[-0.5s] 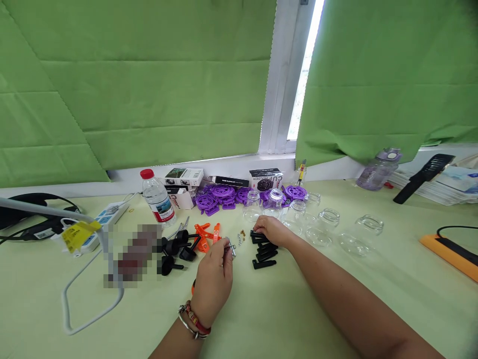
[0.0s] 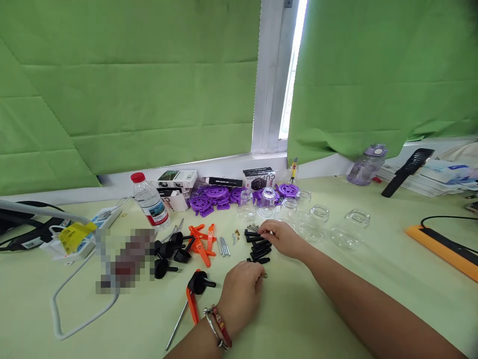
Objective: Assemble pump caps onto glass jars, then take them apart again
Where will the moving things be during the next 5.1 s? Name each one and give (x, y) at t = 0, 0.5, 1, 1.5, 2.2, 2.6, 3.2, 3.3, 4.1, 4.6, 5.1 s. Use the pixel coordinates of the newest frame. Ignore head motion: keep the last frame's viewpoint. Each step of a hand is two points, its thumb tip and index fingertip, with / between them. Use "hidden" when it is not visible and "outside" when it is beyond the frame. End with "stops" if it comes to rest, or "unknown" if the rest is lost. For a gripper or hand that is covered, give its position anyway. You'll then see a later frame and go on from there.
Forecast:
black pump cap with metal stem: (199, 282) (199, 282) (202, 281) (205, 281) (232, 278) (231, 279) (230, 289) (229, 288) (220, 288) (205, 270) (241, 234)
orange plastic pump lever: (192, 301) (192, 301) (192, 301) (189, 326) (218, 304) (218, 309) (220, 324) (217, 323) (195, 331) (192, 306) (197, 289)
left hand: (254, 280)/(264, 284) (260, 266)/(267, 272) (215, 257)/(218, 258) (202, 290)/(208, 280) (232, 273)/(235, 278) (230, 272)/(234, 275) (242, 305)/(236, 295) (242, 310)/(238, 299) (232, 313)/(226, 299) (219, 281)/(217, 271) (215, 277)/(212, 265)
right hand: (264, 235)/(259, 238) (271, 268)/(268, 269) (274, 235)/(275, 238) (251, 248)/(252, 253) (232, 290)/(227, 277) (230, 287)/(227, 278) (231, 287)/(246, 284) (231, 277)/(243, 281) (235, 243)/(233, 247) (223, 256)/(224, 264) (243, 237)/(244, 228)

